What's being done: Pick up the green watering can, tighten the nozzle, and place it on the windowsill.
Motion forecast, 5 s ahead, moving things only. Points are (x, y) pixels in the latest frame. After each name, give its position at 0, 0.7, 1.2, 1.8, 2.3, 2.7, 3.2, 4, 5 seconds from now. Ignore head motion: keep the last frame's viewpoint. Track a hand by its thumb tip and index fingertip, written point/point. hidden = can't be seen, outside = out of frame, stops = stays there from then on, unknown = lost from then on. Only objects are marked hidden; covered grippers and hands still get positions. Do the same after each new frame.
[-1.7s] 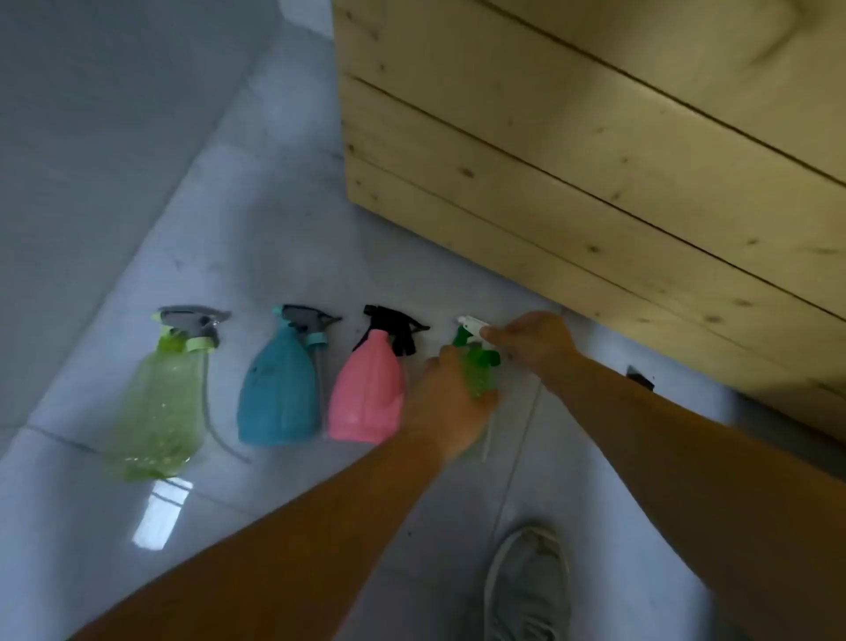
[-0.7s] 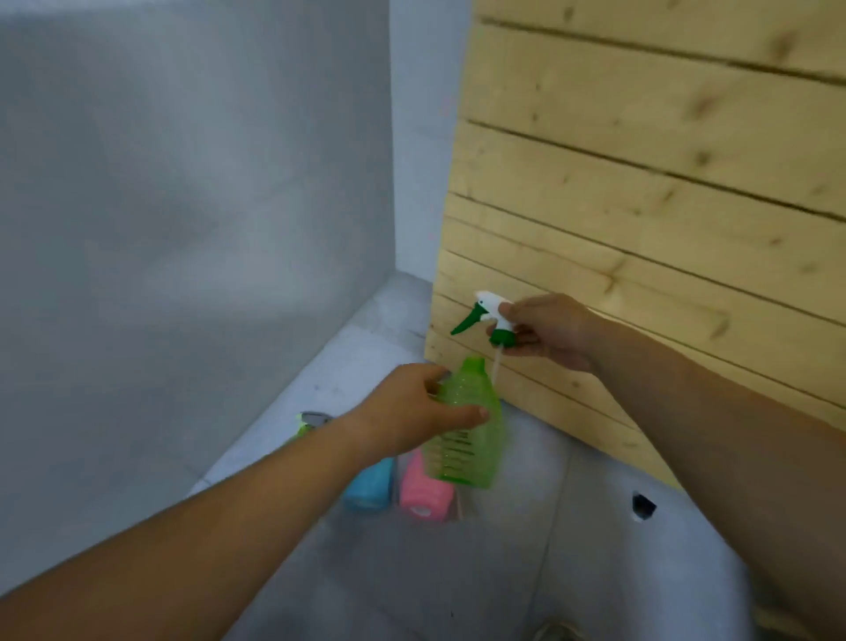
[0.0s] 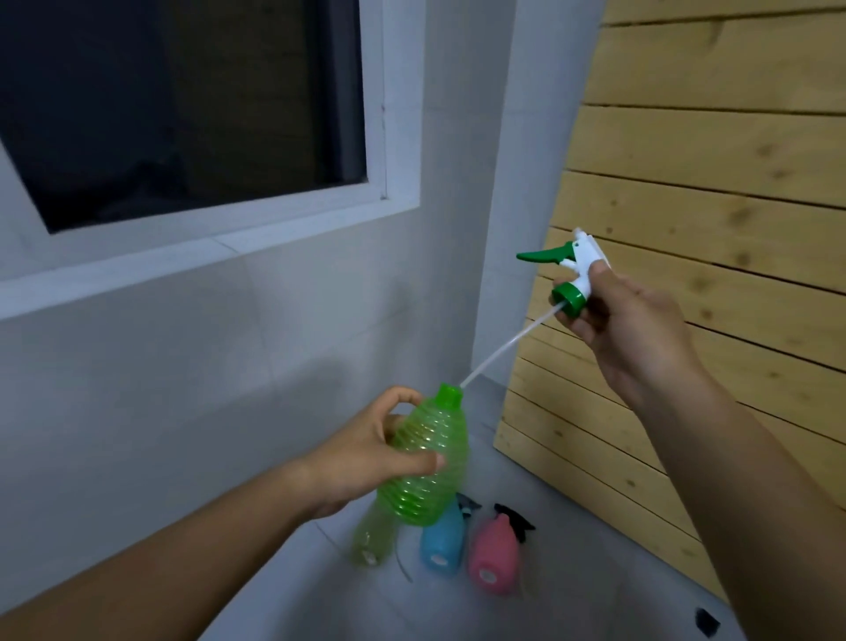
green ribbed bottle: (426, 457) (442, 463) (443, 469) (439, 465) (444, 464) (447, 451) (441, 433) (384, 263) (352, 183)
white and green spray nozzle: (582, 260) (470, 353) (472, 354) (474, 353) (478, 352) (473, 338) (460, 326) (367, 162) (340, 110)
left hand: (444, 471)/(433, 418) (460, 466)/(453, 422) (463, 457)/(464, 419) (461, 445)/(467, 415) (463, 448)/(469, 414) (464, 436)/(462, 406) (462, 434)/(455, 410) (366, 257)/(384, 238) (349, 178)/(335, 176)
right hand: (597, 268)/(576, 274) (470, 366)/(467, 364) (458, 386)/(457, 365) (458, 384)/(455, 361) (452, 380)/(455, 367) (469, 373)/(461, 361) (460, 360)/(452, 353) (387, 265)/(391, 229) (360, 192)/(367, 173)

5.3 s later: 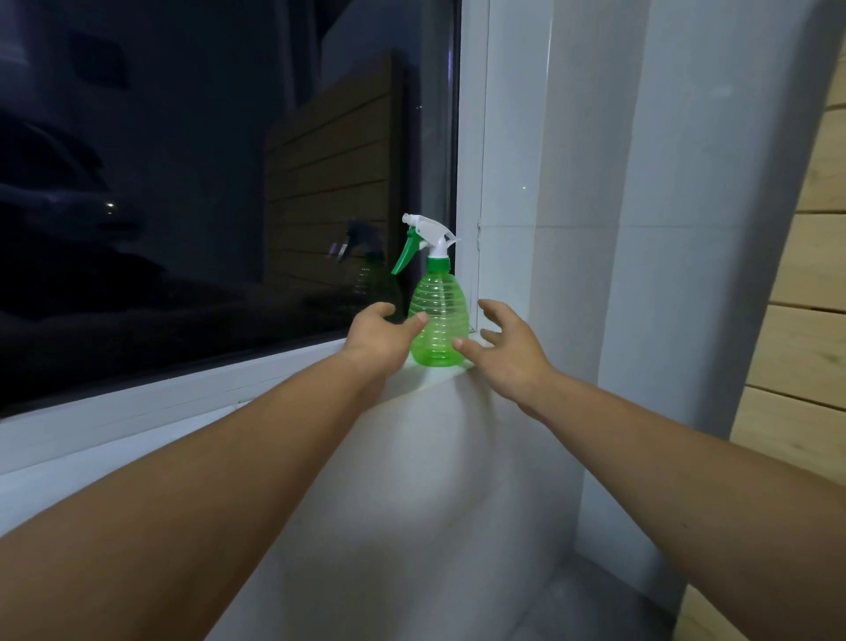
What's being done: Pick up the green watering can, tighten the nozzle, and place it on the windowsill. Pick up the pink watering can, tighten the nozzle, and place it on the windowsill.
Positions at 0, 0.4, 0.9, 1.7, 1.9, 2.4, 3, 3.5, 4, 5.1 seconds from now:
left hand: (427, 311)/(393, 305) (541, 467)/(529, 472) outside outside outside outside outside unknown
right hand: (455, 339)/(479, 301) (585, 517)/(584, 508) outside outside outside outside outside outside outside outside

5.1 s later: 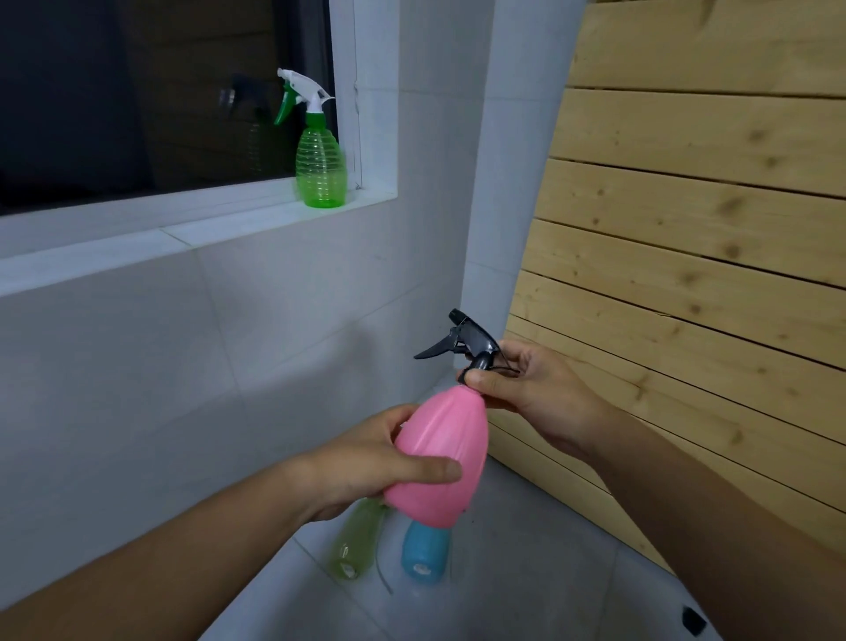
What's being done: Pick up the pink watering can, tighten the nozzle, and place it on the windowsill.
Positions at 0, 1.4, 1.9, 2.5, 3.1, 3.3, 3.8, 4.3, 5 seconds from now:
pink bottle: (440, 456) (444, 455) (448, 456) (447, 441) (413, 397) (346, 295) (249, 169) (259, 174) (261, 172)
black spray nozzle: (472, 341) (461, 338) (451, 333) (452, 324) (406, 278) (319, 171) (220, 62) (234, 82) (235, 84)
left hand: (462, 473)/(450, 416) (476, 453)/(444, 423) (455, 460)/(453, 413) (468, 447)/(447, 403) (420, 396)/(411, 367) (357, 285)/(340, 269) (237, 157)/(234, 146) (254, 166)/(236, 155) (241, 165)/(197, 170)
right hand: (467, 381)/(463, 364) (458, 371)/(457, 361) (460, 361)/(447, 350) (458, 352)/(453, 343) (437, 340)/(440, 332) (367, 316)/(373, 279) (259, 174)/(275, 139) (267, 175)/(283, 149) (282, 185)/(306, 164)

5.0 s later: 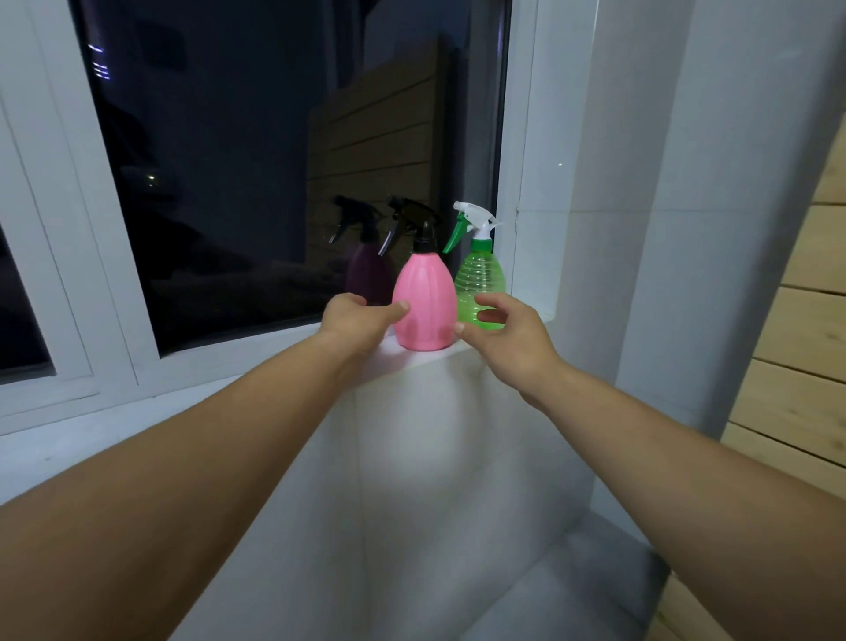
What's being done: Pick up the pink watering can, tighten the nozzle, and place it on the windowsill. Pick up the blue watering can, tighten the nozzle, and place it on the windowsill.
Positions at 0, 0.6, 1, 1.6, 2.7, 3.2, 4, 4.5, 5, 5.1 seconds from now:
grey and blue spray nozzle: outside outside outside outside (727, 612) outside (782, 626) (757, 622) (750, 617) (747, 618)
left hand: (412, 299)/(365, 297) (597, 605)/(574, 584) outside outside outside outside outside outside outside outside
right hand: (452, 322)/(475, 295) (641, 598)/(644, 602) outside outside (728, 617)/(728, 639) outside outside outside/(720, 614) outside/(717, 622) outside/(716, 621)

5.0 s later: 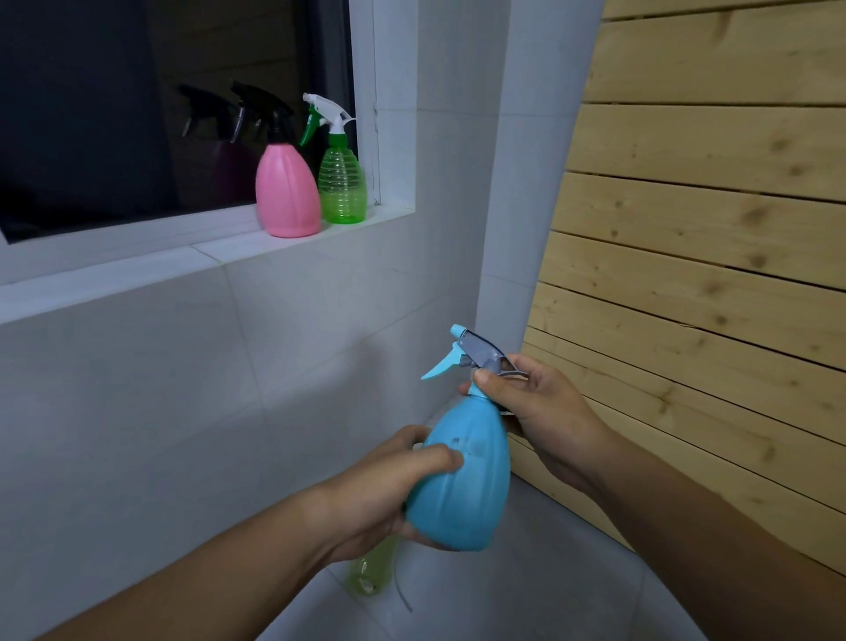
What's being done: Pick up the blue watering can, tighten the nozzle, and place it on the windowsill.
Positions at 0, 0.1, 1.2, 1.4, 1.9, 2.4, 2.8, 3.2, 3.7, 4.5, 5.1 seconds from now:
blue bottle: (461, 476) (462, 475) (465, 482) (468, 480) (455, 480) (461, 471) (398, 394) (281, 269) (201, 208) (209, 201) (215, 201)
grey and blue spray nozzle: (480, 350) (480, 352) (470, 354) (469, 352) (464, 350) (470, 342) (398, 266) (251, 136) (160, 94) (170, 95) (176, 99)
left hand: (467, 463)/(461, 449) (487, 473)/(466, 451) (486, 463)/(462, 452) (483, 447)/(479, 444) (478, 461)/(471, 427) (471, 453)/(468, 427) (406, 384)/(398, 361) (261, 249)/(277, 247) (182, 184)/(184, 190) (198, 184)/(185, 182) (243, 227)/(230, 231)
right hand: (476, 372)/(468, 361) (477, 373)/(469, 362) (473, 375)/(466, 363) (474, 373)/(466, 361) (469, 371)/(459, 362) (476, 365)/(465, 354) (429, 361)/(428, 337) (284, 282)/(295, 216) (202, 212)/(226, 168) (214, 209)/(235, 180) (295, 255)/(303, 245)

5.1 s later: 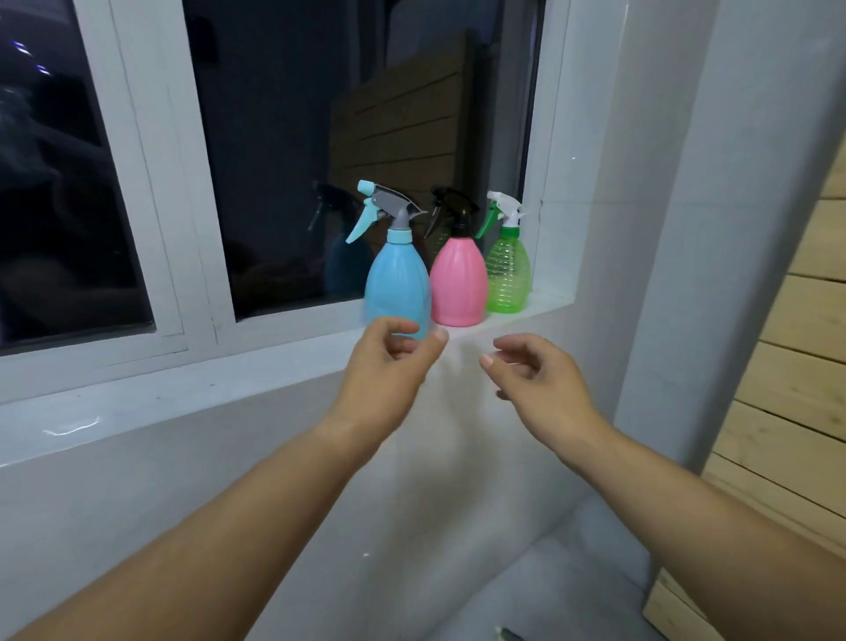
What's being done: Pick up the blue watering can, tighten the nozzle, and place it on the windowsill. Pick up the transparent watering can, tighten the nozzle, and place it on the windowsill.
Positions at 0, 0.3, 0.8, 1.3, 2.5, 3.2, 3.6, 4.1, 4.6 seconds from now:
grey and pale green spray nozzle: (508, 634) (508, 634) (508, 634) (512, 637) outside outside (740, 513) (747, 523) (739, 524)
left hand: (443, 328)/(422, 328) (528, 498)/(517, 509) outside outside outside outside outside outside outside
right hand: (481, 358)/(490, 347) (570, 501)/(572, 500) outside outside (843, 488)/(827, 500) outside/(842, 495) (729, 553)/(708, 524) (716, 562)/(696, 524) (701, 560)/(686, 521)

